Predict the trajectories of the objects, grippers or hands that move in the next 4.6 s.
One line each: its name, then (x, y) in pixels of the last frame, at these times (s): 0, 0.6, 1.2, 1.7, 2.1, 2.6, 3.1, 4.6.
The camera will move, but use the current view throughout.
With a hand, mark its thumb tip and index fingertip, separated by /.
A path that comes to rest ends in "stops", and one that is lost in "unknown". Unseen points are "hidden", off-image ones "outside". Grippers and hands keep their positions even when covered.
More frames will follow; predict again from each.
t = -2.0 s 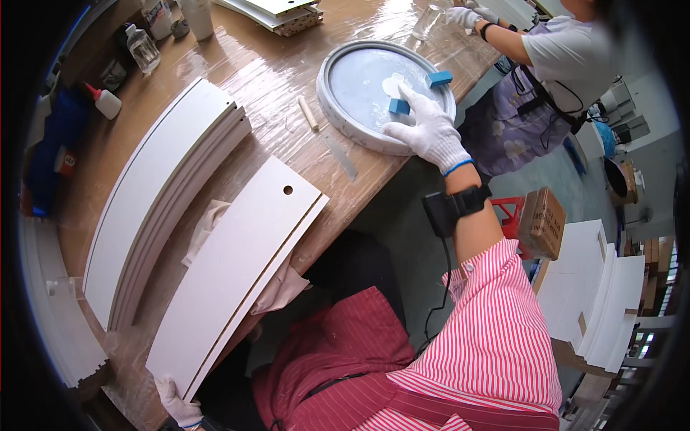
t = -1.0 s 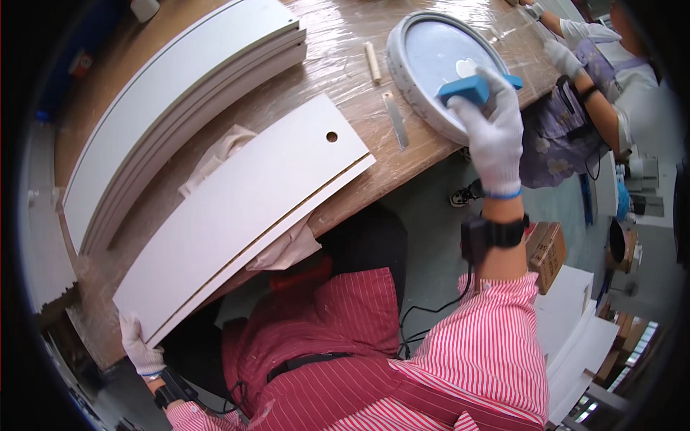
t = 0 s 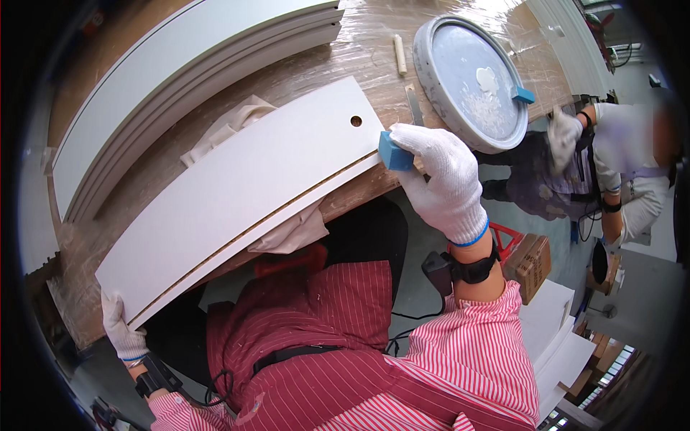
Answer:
blue sanding block: (396, 153) (428, 137) (239, 188) (128, 274) (186, 308) (188, 308) (186, 315) (199, 287)
curved white grooved panel: (239, 194) (243, 197) (167, 245) (143, 269) (150, 265) (161, 256) (169, 253) (196, 232)
left hand: (114, 296)/(107, 274) (114, 295)/(112, 273) (91, 304)/(118, 258) (95, 301)/(118, 260) (107, 302)/(114, 262) (110, 297)/(114, 262) (113, 297)/(117, 264) (112, 305)/(115, 266)
right hand: (402, 161)/(397, 135) (417, 149)/(438, 118) (246, 223)/(225, 137) (139, 293)/(111, 244) (196, 312)/(169, 301) (202, 311)/(171, 306) (198, 316)/(170, 312) (214, 290)/(182, 279)

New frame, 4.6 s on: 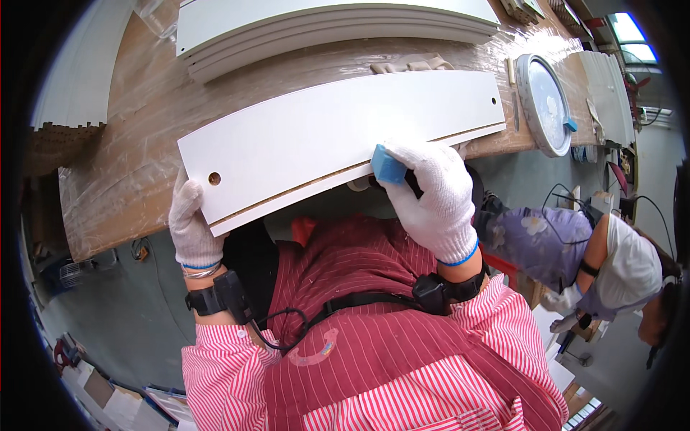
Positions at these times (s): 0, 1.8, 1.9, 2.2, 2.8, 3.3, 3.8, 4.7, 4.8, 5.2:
blue sanding block: (388, 165) (473, 146) (473, 146) (478, 175) (483, 127) (517, 134) (521, 137) (525, 136) (521, 135) (535, 107)
curved white grooved panel: (356, 131) (350, 99) (350, 102) (357, 125) (344, 121) (340, 121) (339, 124) (353, 132) (353, 132) (359, 131)
left hand: (189, 187)/(203, 148) (189, 222)/(200, 191) (176, 227)/(192, 194) (177, 181)/(204, 159) (192, 170)/(203, 160) (186, 167)/(199, 161) (184, 167)/(197, 160) (194, 178)/(200, 168) stops
right hand: (388, 178)/(388, 147) (481, 154)/(468, 132) (481, 154)/(467, 132) (491, 186)/(486, 161) (494, 133)/(486, 111) (510, 135)/(523, 132) (510, 137)/(526, 135) (515, 135)/(533, 133) (511, 135)/(529, 132) (529, 109)/(539, 104)

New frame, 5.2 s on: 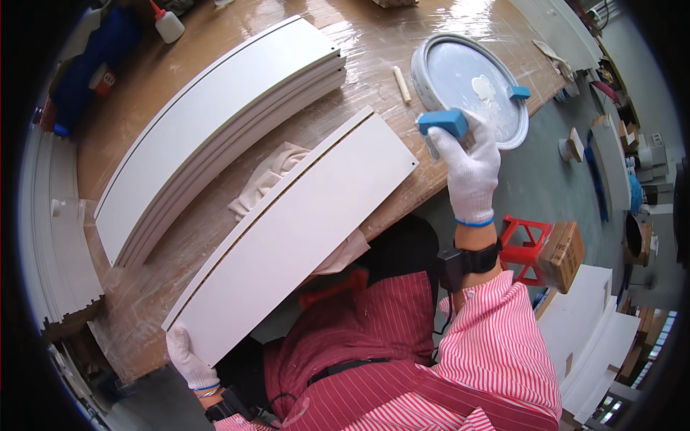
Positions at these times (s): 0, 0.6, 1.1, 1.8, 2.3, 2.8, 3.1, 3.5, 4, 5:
blue sanding block: (442, 123) (395, 73) (380, 111) (159, 317) (152, 327) (156, 332) (154, 329) (141, 320) (212, 374) (205, 406)
curved white grooved panel: (289, 228) (296, 236) (276, 258) (215, 315) (209, 332) (215, 332) (216, 331) (216, 316) (219, 305) (221, 304)
left hand: (175, 329)/(179, 315) (179, 328)/(179, 313) (162, 328)/(182, 303) (154, 335)/(184, 298) (154, 329)/(185, 297) (155, 327)/(185, 294) (155, 327)/(185, 297) (155, 325)/(187, 291) (177, 325)/(184, 302) (168, 328)/(175, 308)
right hand: (433, 133)/(449, 113) (386, 88)/(387, 67) (383, 123)/(382, 84) (173, 326)/(144, 307) (161, 328)/(141, 325) (163, 330)/(144, 330) (160, 327)/(143, 328) (155, 324)/(130, 317) (225, 372)/(195, 372) (214, 393)/(184, 400)

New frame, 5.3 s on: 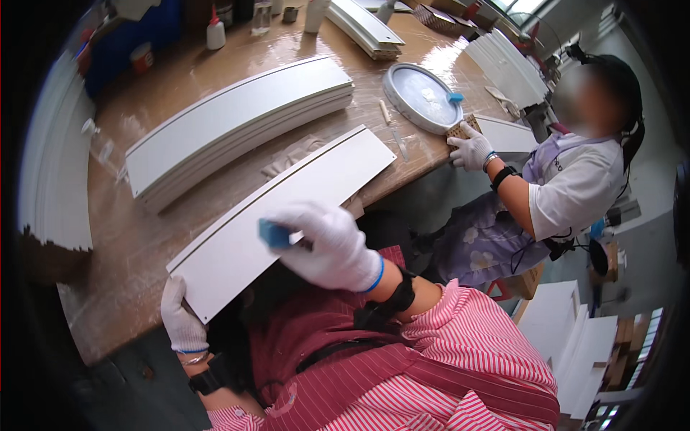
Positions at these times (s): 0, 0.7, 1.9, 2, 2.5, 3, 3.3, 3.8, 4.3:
blue sanding block: (275, 233) (418, 110) hidden hidden hidden hidden hidden hidden hidden
curved white grooved panel: (237, 111) (237, 111) (237, 111) (237, 111) (237, 111) (237, 111) (237, 111) (237, 111) (228, 130)
stack of curved white panels: (248, 131) (248, 131) (248, 131) (248, 131) (248, 131) (248, 131) (248, 131) (248, 131) (235, 149)
left hand: (176, 278)/(185, 261) (169, 288)/(176, 277) unknown
right hand: (278, 241)/(272, 216) (411, 116)/(422, 104) (219, 132)/(221, 110) (274, 86)/(283, 69) (345, 32)/(319, 71) (370, 41)/(331, 69) (375, 51)/(326, 73) (375, 58)/(350, 65) (388, 76)/(371, 72)

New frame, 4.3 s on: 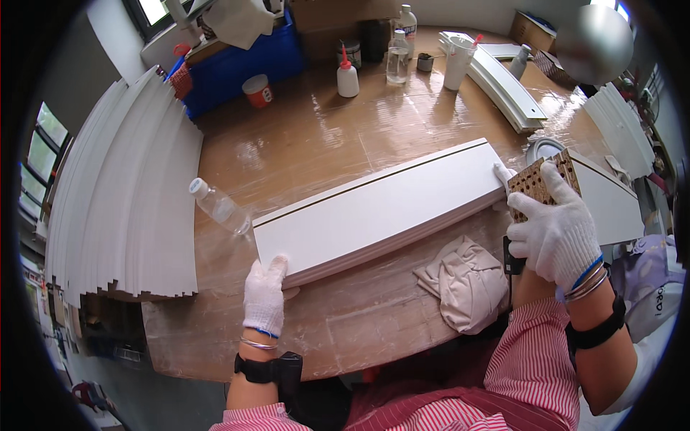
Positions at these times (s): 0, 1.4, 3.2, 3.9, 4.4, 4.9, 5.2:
curved white grooved panel: (383, 210) (372, 160) (350, 341) (353, 327) (348, 331) (335, 330) (325, 318)
stack of curved white panels: (388, 232) (375, 126) stops
beige cloth rag: (464, 282) (464, 282) (464, 282) (464, 282) (464, 282) (464, 282) (446, 292)
left hand: (280, 256)/(282, 250) (274, 197)/(271, 184) (265, 414)/(260, 387) (257, 392)/(262, 378) (256, 404)/(256, 389) (252, 416)/(255, 404) (247, 418)/(253, 406)
right hand: (560, 192)/(540, 176) (446, 56)/(430, 54) (296, 124)/(282, 137) (493, 133)/(497, 122) (503, 227)/(505, 221) (501, 221)/(506, 209) (460, 251)/(469, 247)

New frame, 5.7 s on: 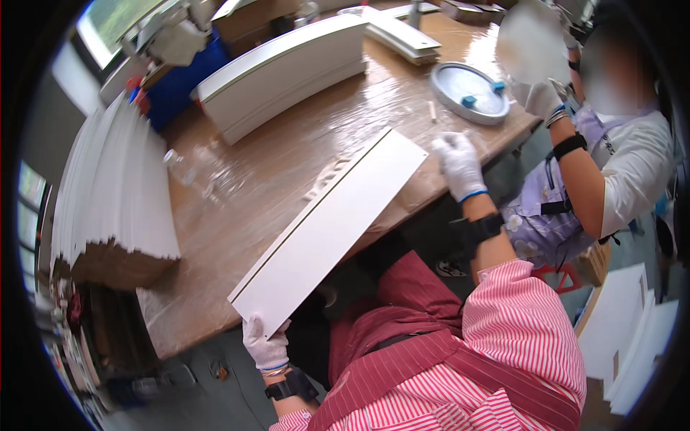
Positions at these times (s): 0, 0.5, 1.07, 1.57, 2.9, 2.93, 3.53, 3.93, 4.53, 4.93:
curved white grooved panel: (329, 226) (315, 221) (322, 214) (316, 230) (307, 218) (306, 219) (300, 213) (397, 175) (397, 175) hidden
left hand: (251, 317)/(251, 303) (234, 290)/(243, 283) (239, 278)/(246, 273) (220, 289)/(230, 290) (216, 283)/(232, 289) (216, 282)/(232, 289) (218, 286)/(212, 296) (381, 138)/(368, 124) (617, 134)/(606, 143) (614, 132)/(606, 143)
right hand: (431, 144)/(431, 140) (352, 208)/(350, 206) (428, 131)/(431, 132) (448, 114)/(450, 118) (611, 104)/(610, 104) (613, 103)/(612, 103) (609, 111)/(602, 113) (615, 127)/(605, 124) (610, 136)/(601, 140) (605, 140)/(594, 141)

